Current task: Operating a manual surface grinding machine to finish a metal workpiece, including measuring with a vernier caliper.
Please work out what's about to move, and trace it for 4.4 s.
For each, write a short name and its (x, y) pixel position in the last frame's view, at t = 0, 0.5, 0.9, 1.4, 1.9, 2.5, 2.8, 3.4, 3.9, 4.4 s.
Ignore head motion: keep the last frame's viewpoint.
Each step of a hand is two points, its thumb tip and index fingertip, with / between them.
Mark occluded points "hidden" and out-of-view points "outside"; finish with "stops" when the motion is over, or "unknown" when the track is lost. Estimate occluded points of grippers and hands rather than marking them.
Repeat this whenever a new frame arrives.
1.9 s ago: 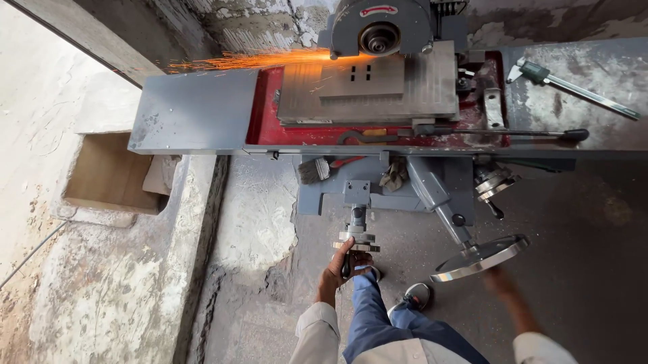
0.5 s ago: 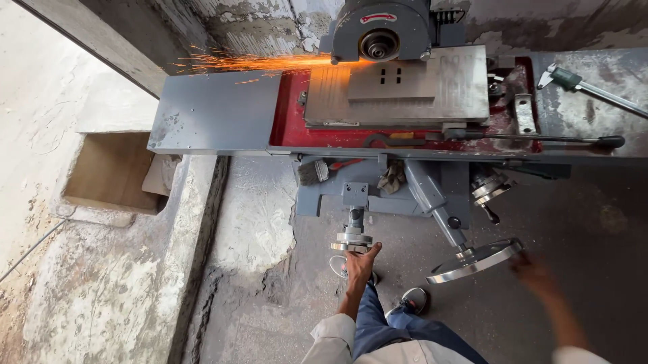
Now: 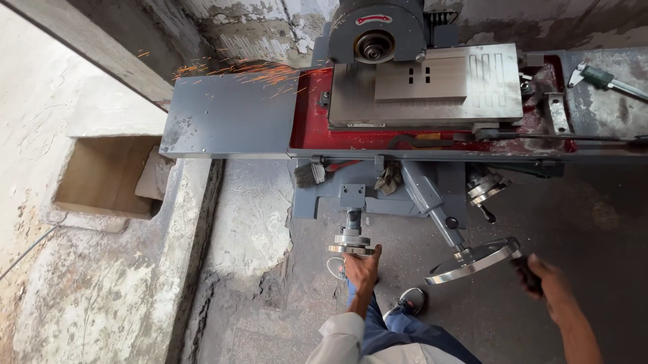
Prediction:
large chrome handwheel with black handle: (472, 261) (474, 263) (479, 265) (485, 263) (479, 263) (480, 259) (485, 261) (483, 260) (483, 259) (488, 264)
left hand: (380, 247)/(353, 248) (380, 257)/(353, 249) (326, 249)/(329, 251) (340, 243)/(344, 250) (333, 243)/(340, 248) (341, 240)/(345, 246) (340, 240)/(344, 247) (336, 237)/(344, 242) (339, 239)/(343, 246) (342, 242)/(346, 248)
right hand: (527, 255)/(513, 272) (449, 278)/(449, 289) (462, 289)/(455, 305) (489, 280)/(480, 298) (519, 259)/(519, 257) (508, 257)/(504, 262) (492, 282)/(479, 300) (452, 286)/(451, 294) (453, 285)/(448, 298) (458, 293)/(456, 307)

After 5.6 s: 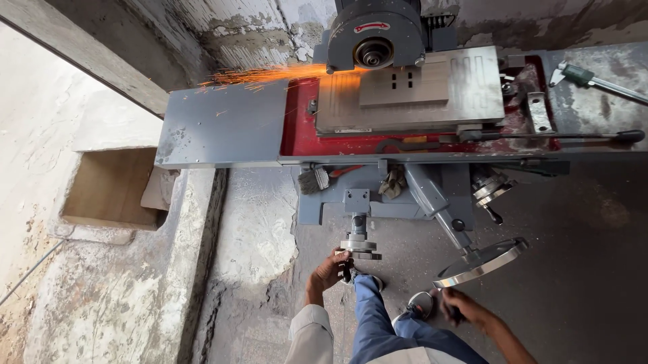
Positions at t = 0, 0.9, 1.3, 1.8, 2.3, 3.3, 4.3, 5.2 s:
left hand: (346, 253)/(348, 247) (360, 258)/(328, 248) (359, 257)/(333, 246) (372, 261)/(332, 249) (369, 258)/(329, 248) (363, 252)/(360, 259) (347, 244)/(367, 256) (366, 245)/(365, 251)
right hand: (451, 289)/(447, 304) (497, 260)/(496, 262) (453, 280)/(454, 289) (441, 296)/(440, 312) (464, 275)/(472, 277) (522, 257)/(512, 272) (513, 259)/(510, 264) (449, 276)/(452, 292)

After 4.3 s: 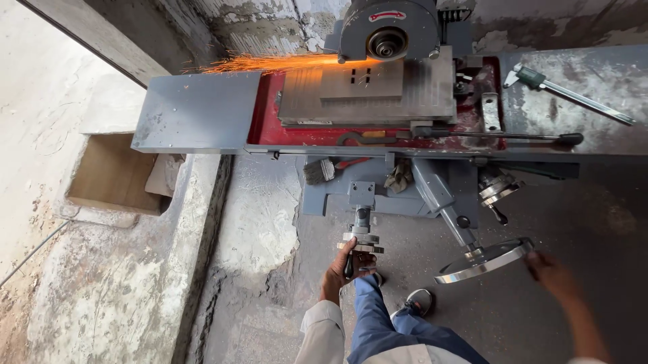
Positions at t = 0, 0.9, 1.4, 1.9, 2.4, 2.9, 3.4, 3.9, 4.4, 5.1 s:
left hand: (352, 237)/(372, 250) (371, 239)/(370, 245) (376, 237)/(375, 241) (386, 240)/(360, 240) (382, 248)/(366, 241) (381, 251)/(377, 246) (379, 252)/(368, 243) (338, 229)/(343, 240) (345, 233)/(347, 239) (345, 237)/(348, 245)
right hand: (522, 261)/(519, 266) (455, 275)/(457, 291) (460, 274)/(461, 278) (531, 252)/(523, 270) (529, 255)/(524, 264) (525, 252)/(521, 261) (490, 275)/(489, 287) (480, 272)/(478, 294) (469, 278)/(463, 294) (478, 272)/(480, 279)

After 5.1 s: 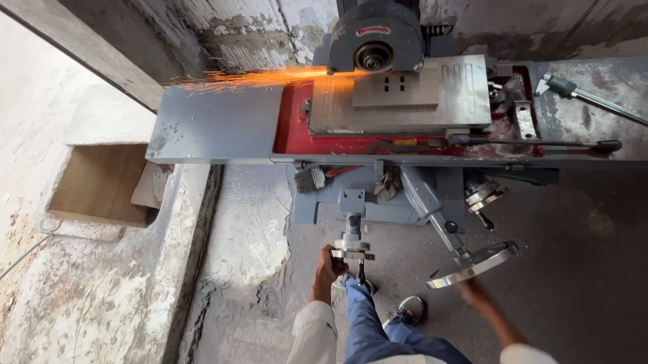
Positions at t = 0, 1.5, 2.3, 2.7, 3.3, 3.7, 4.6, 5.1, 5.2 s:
left hand: (334, 246)/(338, 253) (335, 249)/(343, 250) (341, 252)/(351, 252) (356, 258)/(333, 252) (351, 255)/(334, 248) (353, 255)/(332, 250) (327, 249)/(326, 258) (332, 246)/(352, 256) (337, 247)/(352, 257)
right hand: (463, 274)/(465, 281) (463, 270)/(466, 274) (513, 265)/(510, 290) (465, 291)/(453, 304) (447, 286)/(444, 296) (493, 272)/(491, 290) (459, 288)/(453, 297) (453, 293)/(444, 303) (488, 278)/(485, 298)

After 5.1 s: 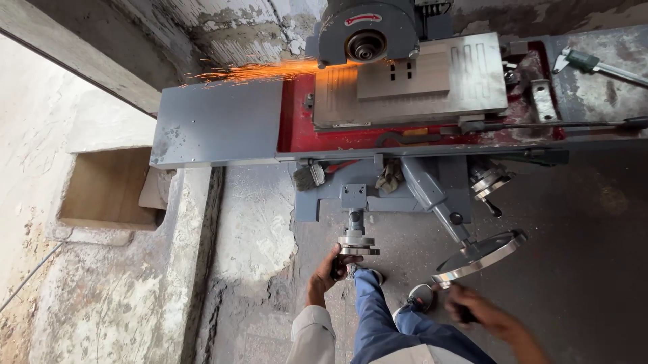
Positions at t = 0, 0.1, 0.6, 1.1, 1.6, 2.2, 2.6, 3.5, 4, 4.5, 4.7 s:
large chrome handwheel with black handle: (480, 257) (477, 257) (482, 254) (482, 254) (483, 255) (479, 254) (480, 251) stops
left hand: (336, 242)/(356, 251) (341, 243)/(356, 252) (345, 242)/(365, 250) (342, 237)/(368, 249) (350, 241)/(370, 252) (335, 255)/(338, 255) (353, 250)/(369, 249) (381, 251)/(367, 242) (372, 251)/(367, 245) (373, 252)/(367, 247) (379, 253)/(370, 243)
right hand: (459, 286)/(450, 295) (495, 271)/(492, 291) (454, 282)/(447, 295) (463, 278)/(458, 291) (476, 281)/(475, 296) (520, 247)/(522, 246) (507, 258)/(507, 267) (482, 268)/(470, 283) (501, 255)/(495, 270) (517, 244)/(516, 269) (447, 278)/(443, 293)

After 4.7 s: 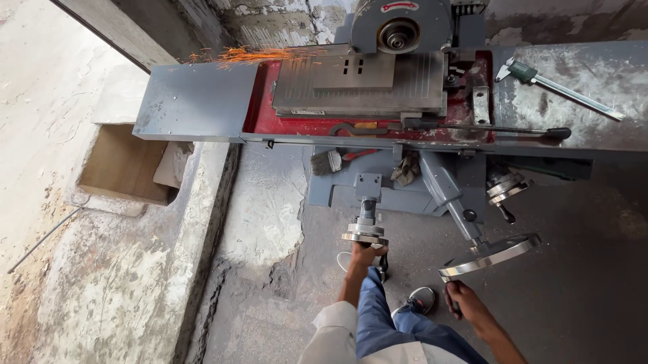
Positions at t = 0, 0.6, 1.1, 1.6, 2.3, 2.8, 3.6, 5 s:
large chrome handwheel with black handle: (490, 255) (491, 253) (494, 256) (497, 253) (502, 259) (503, 260) stops
left hand: (387, 250)/(379, 239) (386, 249)/(377, 244) (389, 250)/(377, 252) (376, 243)/(371, 243) (353, 231)/(357, 241) (355, 233)/(356, 242) (354, 232)/(366, 242) (352, 231)/(360, 235)
right hand: (454, 282)/(449, 296) (470, 268)/(470, 270) (475, 276)/(474, 284) (542, 255)/(537, 274) (489, 286)/(482, 294) (509, 279)/(498, 294) (473, 281)/(472, 288) (511, 265)/(515, 277)

